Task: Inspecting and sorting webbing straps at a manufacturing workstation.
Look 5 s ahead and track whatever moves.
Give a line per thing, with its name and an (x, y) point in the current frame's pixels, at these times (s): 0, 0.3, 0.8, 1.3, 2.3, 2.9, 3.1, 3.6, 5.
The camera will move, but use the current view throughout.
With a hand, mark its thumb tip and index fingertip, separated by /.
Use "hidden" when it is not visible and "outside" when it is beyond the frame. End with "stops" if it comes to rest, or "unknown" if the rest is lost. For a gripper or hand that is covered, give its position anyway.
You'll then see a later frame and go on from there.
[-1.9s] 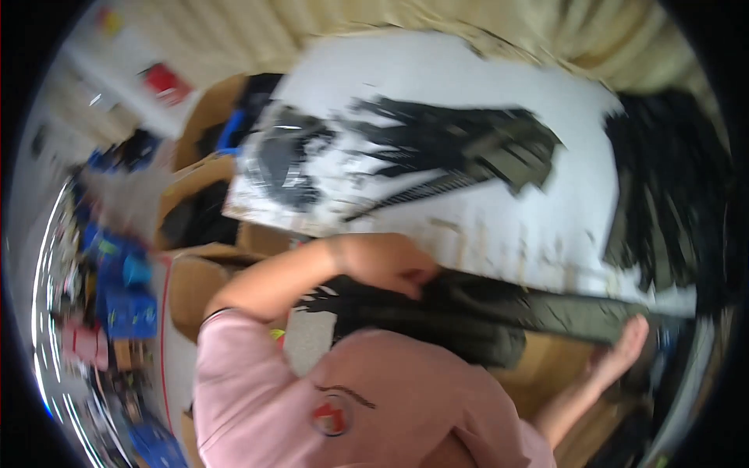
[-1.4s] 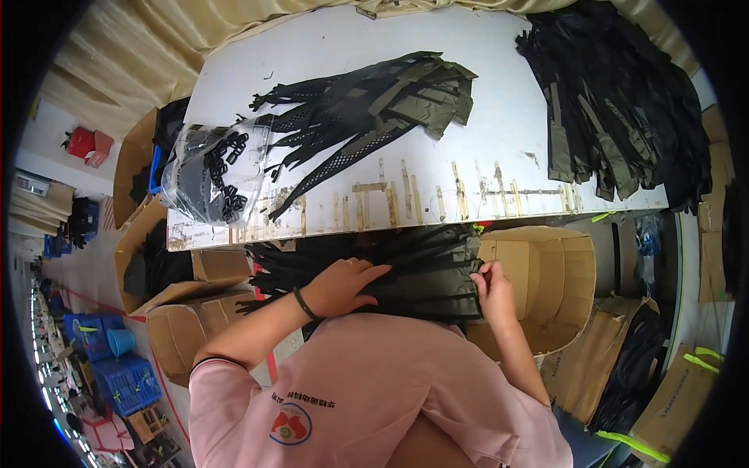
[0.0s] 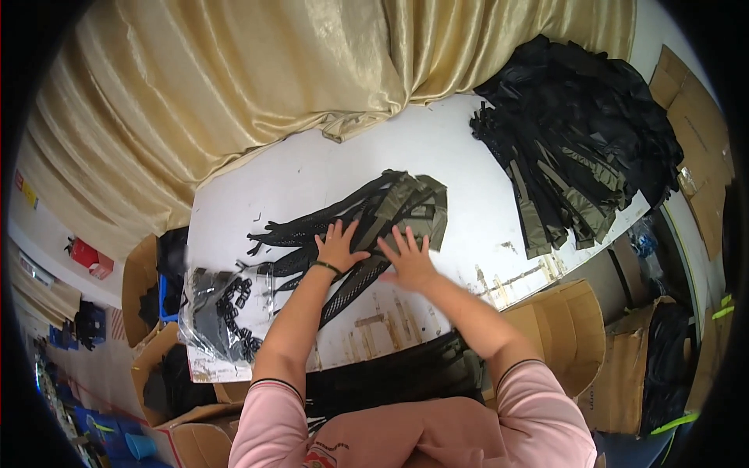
olive and black mesh strap: hidden hidden (393, 314) (400, 333) (402, 344) (388, 368) (382, 366) (393, 370) hidden
bunch of olive and black mesh straps: (357, 228) (374, 238) (373, 246) stops
left hand: (366, 258)/(354, 222) (359, 268)/(375, 244) (352, 317)/(376, 307) (412, 308)/(412, 306) (412, 326)/(412, 322) (418, 338)/(420, 326) (414, 326)/(417, 328) (417, 344)/(416, 342) (430, 330)/(435, 312)
right hand: (383, 277)/(384, 241) (394, 305)/(393, 271) (432, 259)/(434, 243) (432, 314)/(435, 291) (438, 316)/(430, 314) (429, 327)/(436, 322) (455, 304)/(463, 297) (425, 343)/(425, 326) (468, 355)/(462, 350)

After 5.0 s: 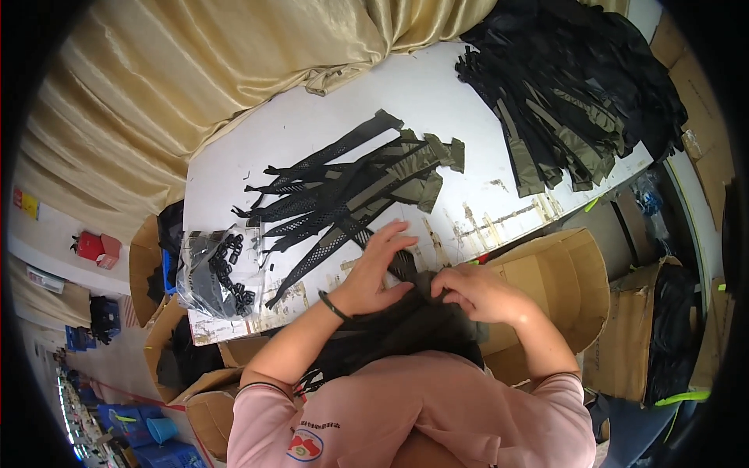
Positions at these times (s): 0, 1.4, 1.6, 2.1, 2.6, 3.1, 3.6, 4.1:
olive and black mesh strap: (396, 264) (389, 274) (395, 285) (389, 302) (382, 297) (400, 304) (400, 311) hidden
olive and black mesh strap: hidden hidden hidden hidden hidden (355, 197) (356, 200) (390, 284)
left hand: (411, 266)/(414, 245) (417, 289)/(411, 286) (407, 272)/(412, 266) (419, 276)/(417, 261) (401, 253)/(409, 270) (354, 344)/(349, 333) (353, 203)/(349, 195) (355, 312)/(357, 304)
right hand: (453, 293)/(445, 287) (426, 266)/(424, 275) (429, 286)/(423, 287) (438, 269)/(441, 263) (433, 257)/(435, 258) (501, 260)/(504, 261) (479, 291)/(491, 281) (450, 228)/(456, 214)

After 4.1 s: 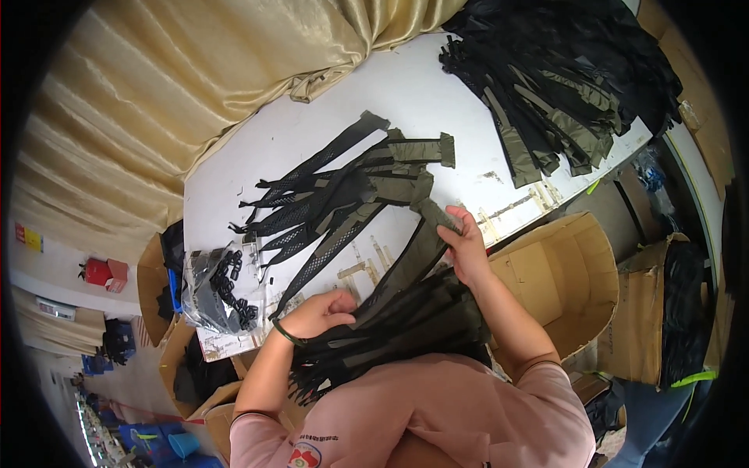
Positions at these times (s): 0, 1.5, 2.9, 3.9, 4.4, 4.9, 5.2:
olive and black mesh strap: (384, 292) (384, 322) (400, 313) (385, 327) hidden hidden hidden
olive and black mesh strap: hidden hidden hidden (394, 275) (376, 317) (392, 316) (394, 327)
left hand: (352, 321)/(354, 313) (402, 284)/(403, 274) (401, 323)/(395, 317) (342, 303)/(350, 307) (409, 275)/(407, 257) (422, 259)/(408, 256) (430, 275)/(417, 269)
right hand: (442, 229)/(448, 213) (421, 267)/(411, 268) (457, 262)/(463, 264) (449, 193)/(427, 197) (416, 257)/(428, 238) (439, 243)/(432, 228) (433, 228)/(439, 227)

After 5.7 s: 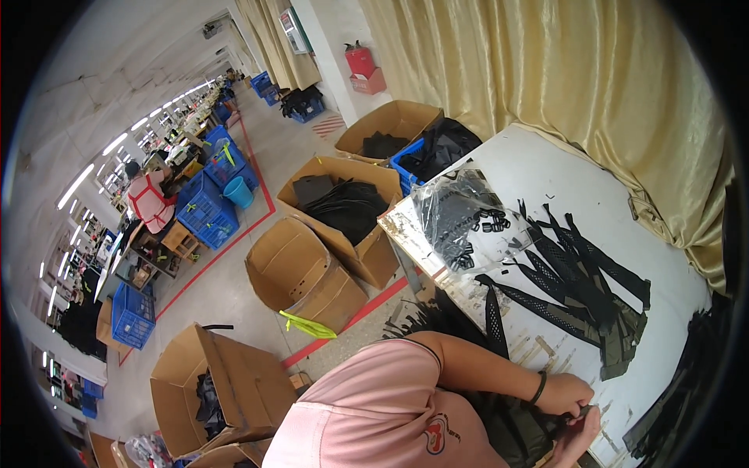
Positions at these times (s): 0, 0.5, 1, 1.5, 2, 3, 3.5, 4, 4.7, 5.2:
olive and black mesh strap: (527, 409) (540, 399) (539, 394) (559, 405) (537, 400) (527, 408) hidden hidden hidden hidden
olive and black mesh strap: hidden hidden hidden hidden hidden (586, 388) (568, 397) (564, 398) (560, 395) (577, 393)
left hand: (574, 416)/(576, 405) (586, 397)/(594, 398) (580, 395)/(578, 385) (578, 405)/(571, 406) (479, 370)/(480, 362) (593, 381)/(591, 379) (578, 394)/(576, 386) (570, 398)/(573, 396) (579, 395)/(585, 391) (558, 397)/(562, 393)
right hand: (594, 410)/(589, 409) (584, 411)/(583, 407) (597, 412)/(599, 409) (596, 409)/(598, 409) (584, 444)/(580, 449) (596, 391)/(616, 388) (591, 395)/(594, 397) (587, 397)/(582, 398) (577, 407)/(582, 404) (591, 410)/(602, 403)

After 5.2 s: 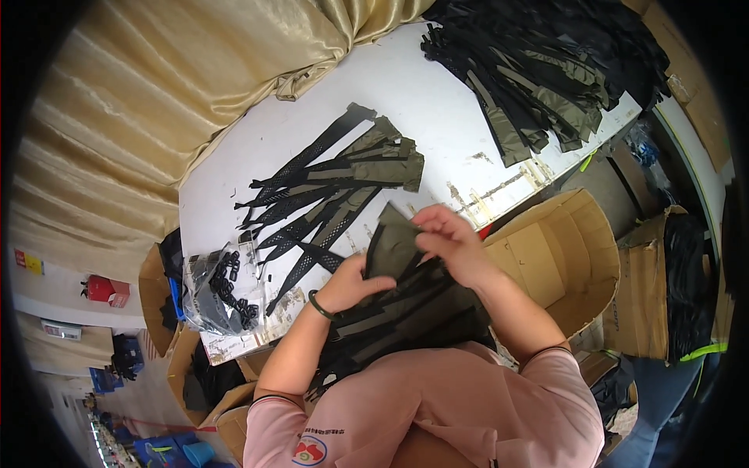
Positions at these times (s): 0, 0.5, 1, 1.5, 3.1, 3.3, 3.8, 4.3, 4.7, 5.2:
olive and black mesh strap: (377, 269) (397, 300) (399, 302) (398, 299) hidden hidden hidden hidden hidden hidden
olive and black mesh strap: hidden hidden (334, 190) (392, 234) (374, 276) (371, 283) (375, 281) (388, 308) (388, 312) hidden
olive and black mesh strap: hidden hidden hidden hidden hidden hidden hidden (329, 181) (324, 179) (374, 217)
left hand: (392, 275)/(394, 265) (353, 312)/(348, 300) (381, 184)/(382, 166) (408, 236)/(400, 221) (406, 260)/(410, 250) (407, 253)/(409, 253) (410, 260)/(414, 257) (334, 352)/(331, 341) (353, 179)/(347, 159) (401, 216)/(397, 207)
right hand: (419, 240)/(419, 223) (471, 301)/(477, 285) (434, 277)/(438, 261) (427, 225)/(427, 207) (417, 256)/(418, 250) (422, 248)/(425, 236) (424, 233)/(428, 222) (477, 245)/(485, 246) (466, 266)/(478, 255) (430, 221)/(446, 196)

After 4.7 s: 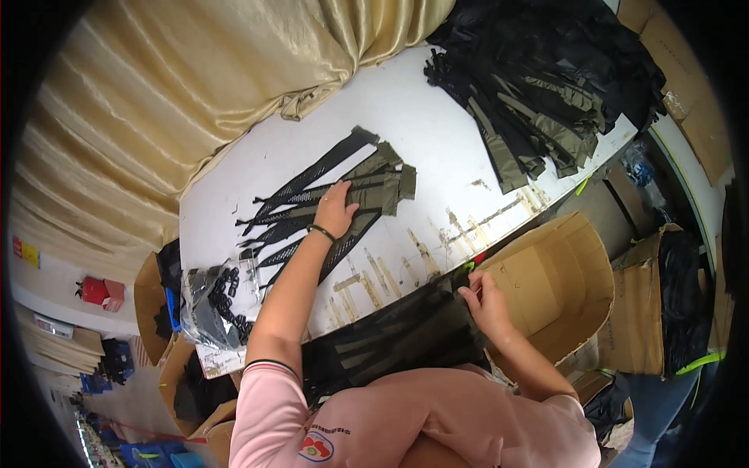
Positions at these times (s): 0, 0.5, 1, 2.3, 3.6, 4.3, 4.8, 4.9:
olive and black mesh strap: (328, 201) (377, 242) (384, 286) (364, 282) (391, 321) hidden hidden hidden
olive and black mesh strap: hidden (342, 191) (342, 191) (342, 191) (340, 196) (383, 296) (393, 308) (397, 310)
left hand: (356, 202)/(351, 182) (402, 241)/(399, 232) (406, 272)/(396, 272) (399, 269)/(400, 271) (368, 201)/(372, 190) (416, 275)/(417, 268) (418, 273)/(408, 272) (420, 278)/(409, 278)
right hand: (463, 290)/(475, 280) (431, 247)/(447, 224) (420, 255)/(424, 249) (427, 262)/(435, 253) (463, 286)/(468, 277) (428, 270)/(431, 243) (438, 260)/(436, 247) (434, 252)/(436, 248)

